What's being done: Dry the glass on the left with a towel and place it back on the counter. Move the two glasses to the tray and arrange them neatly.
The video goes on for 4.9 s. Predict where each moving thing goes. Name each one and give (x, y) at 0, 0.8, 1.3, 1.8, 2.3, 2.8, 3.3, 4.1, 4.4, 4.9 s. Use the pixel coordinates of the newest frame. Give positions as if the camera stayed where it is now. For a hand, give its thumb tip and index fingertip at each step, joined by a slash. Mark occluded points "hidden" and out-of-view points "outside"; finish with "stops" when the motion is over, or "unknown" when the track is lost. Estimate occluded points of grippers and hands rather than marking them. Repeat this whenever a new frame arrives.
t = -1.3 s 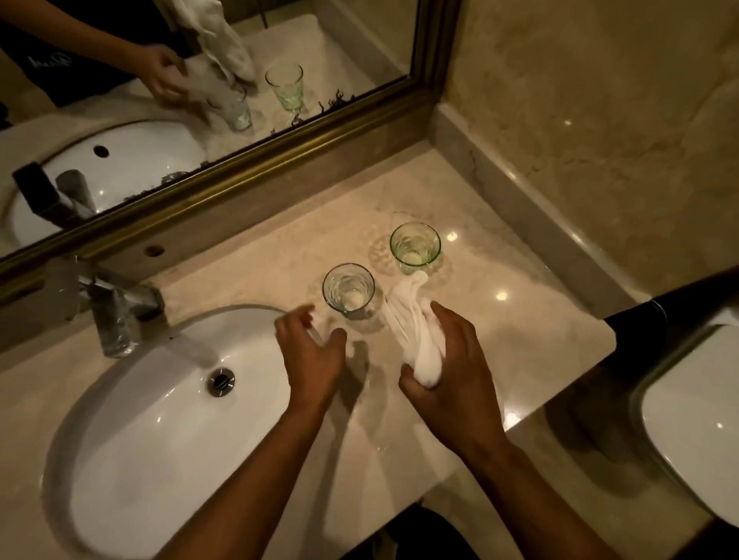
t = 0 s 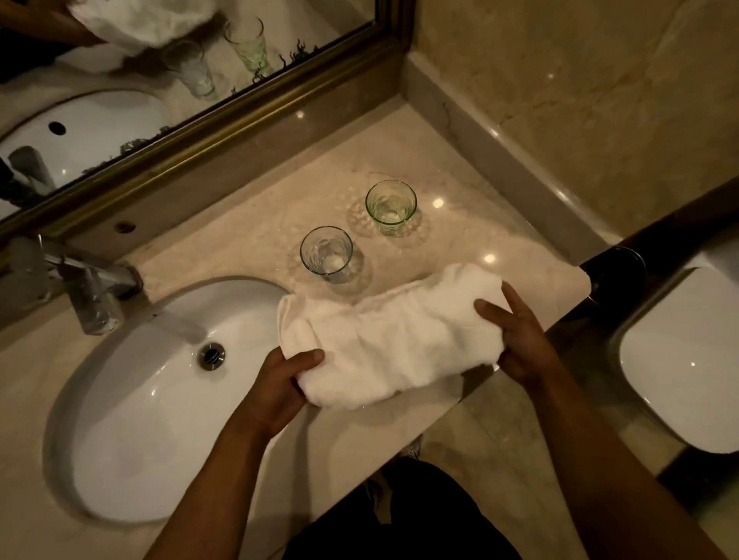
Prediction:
white towel: (393, 337) (412, 325) (394, 333) (394, 333) (394, 333) (394, 333) (394, 333) (394, 333) hidden hidden
clear blue-tinted glass: (327, 254) (327, 254) (327, 254) (330, 251) (255, 300) (57, 436) outside outside outside outside
green-tinted glass: (391, 206) (391, 206) (391, 203) (388, 201) (325, 242) (140, 380) outside outside outside outside
left hand: (329, 363)/(334, 337) (378, 380)/(359, 343) (351, 279)/(285, 245) (350, 271)/(310, 237) (284, 319)/(232, 282) (100, 452)/(18, 426) outside outside outside outside
right hand: (470, 306)/(471, 282) (437, 306)/(444, 277) (383, 240)/(416, 192) (377, 233)/(401, 189) (318, 275)/(345, 219) (160, 406)/(176, 327) (28, 519)/(13, 433) outside outside outside

